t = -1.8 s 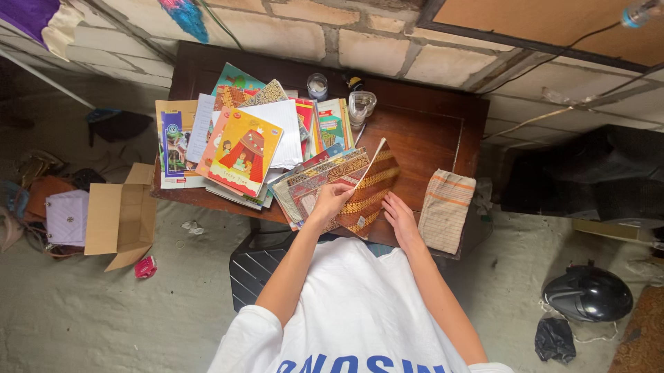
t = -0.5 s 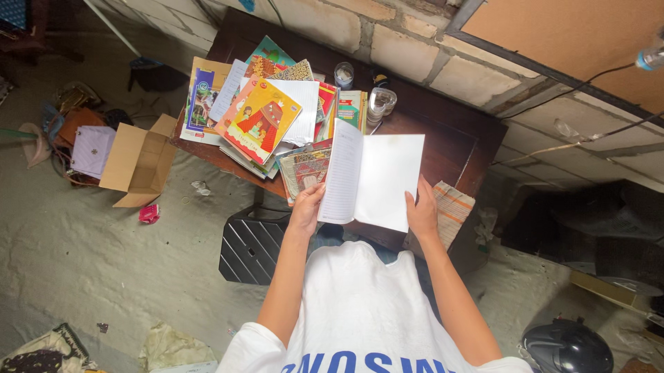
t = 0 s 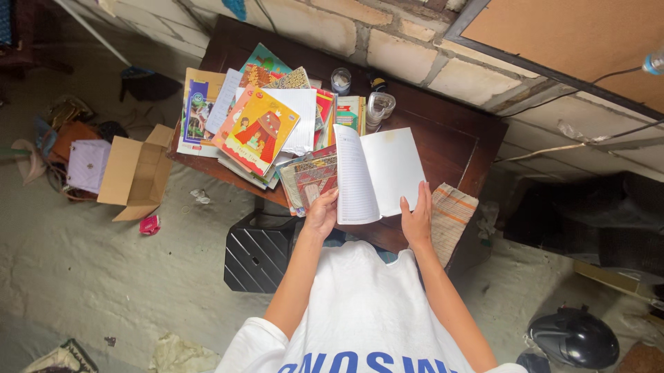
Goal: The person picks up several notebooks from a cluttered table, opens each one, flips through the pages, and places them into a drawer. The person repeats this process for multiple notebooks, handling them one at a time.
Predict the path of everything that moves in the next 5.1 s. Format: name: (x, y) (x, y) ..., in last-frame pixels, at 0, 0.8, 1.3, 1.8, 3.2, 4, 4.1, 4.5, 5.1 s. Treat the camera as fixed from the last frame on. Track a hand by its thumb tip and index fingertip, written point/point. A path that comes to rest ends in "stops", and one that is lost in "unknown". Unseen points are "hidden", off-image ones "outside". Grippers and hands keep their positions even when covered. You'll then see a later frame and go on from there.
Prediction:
brown and yellow striped batik notebook: (376, 176) (384, 174) (386, 175) (384, 175) (366, 176) (367, 181) (366, 181) (363, 184) (363, 187)
left hand: (335, 191)/(342, 187) (338, 186)/(347, 183) (342, 186)/(350, 184) (339, 188)/(348, 186) (330, 187)/(325, 176) (342, 191)/(340, 193) (325, 192)/(322, 194) (320, 194)/(312, 186) (367, 205)/(365, 205)
right hand: (403, 200)/(423, 182) (397, 199)/(413, 180) (410, 200)/(434, 182) (412, 203)/(420, 188) (409, 205)/(407, 211) (381, 211)/(389, 220) (396, 210)/(398, 213) (391, 212)/(397, 217) (365, 224)/(376, 226)

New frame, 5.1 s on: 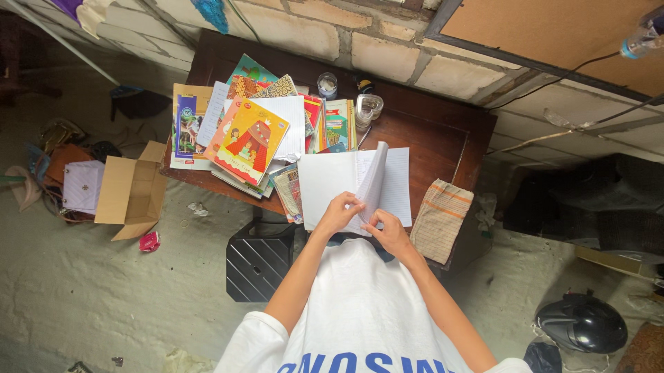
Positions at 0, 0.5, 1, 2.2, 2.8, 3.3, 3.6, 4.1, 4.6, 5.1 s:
brown and yellow striped batik notebook: (358, 189) (363, 179) (359, 175) (355, 180) (355, 175) (357, 176) (356, 175) (355, 177) stops
left hand: (363, 206)/(361, 207) (361, 186)/(364, 189) (315, 188)/(317, 191) (328, 186)/(329, 187) (331, 188)/(335, 191) (339, 186)/(348, 188) (331, 188)/(342, 188) (336, 191)/(344, 191) (305, 189)/(311, 191) (306, 192)/(289, 190)
right hand: (363, 226)/(374, 227) (373, 203)/(374, 205) (397, 203)/(396, 200) (376, 204)/(380, 207) (384, 203)/(385, 201) (389, 201)/(384, 205) (406, 196)/(399, 189) (380, 200)/(386, 195) (402, 197)/(403, 197) (412, 206)/(413, 201)

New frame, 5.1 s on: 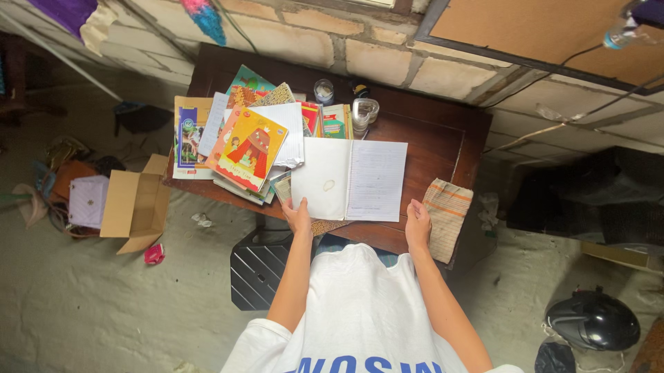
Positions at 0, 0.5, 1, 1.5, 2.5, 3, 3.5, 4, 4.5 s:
brown and yellow striped batik notebook: (349, 179) (366, 189) (387, 183) (415, 191) (442, 194) (464, 271) outside outside outside
left hand: (305, 196)/(289, 196) (327, 206)/(306, 203) (349, 200)/(343, 198) (399, 210)/(387, 197) (398, 190)/(399, 182) (439, 242)/(443, 238) (477, 372)/outside outside outside
right hand: (411, 205)/(412, 200) (401, 220)/(403, 216) (408, 226)/(407, 221) (450, 238)/(443, 232) (473, 254)/(461, 244) (436, 304)/(433, 298) outside outside outside

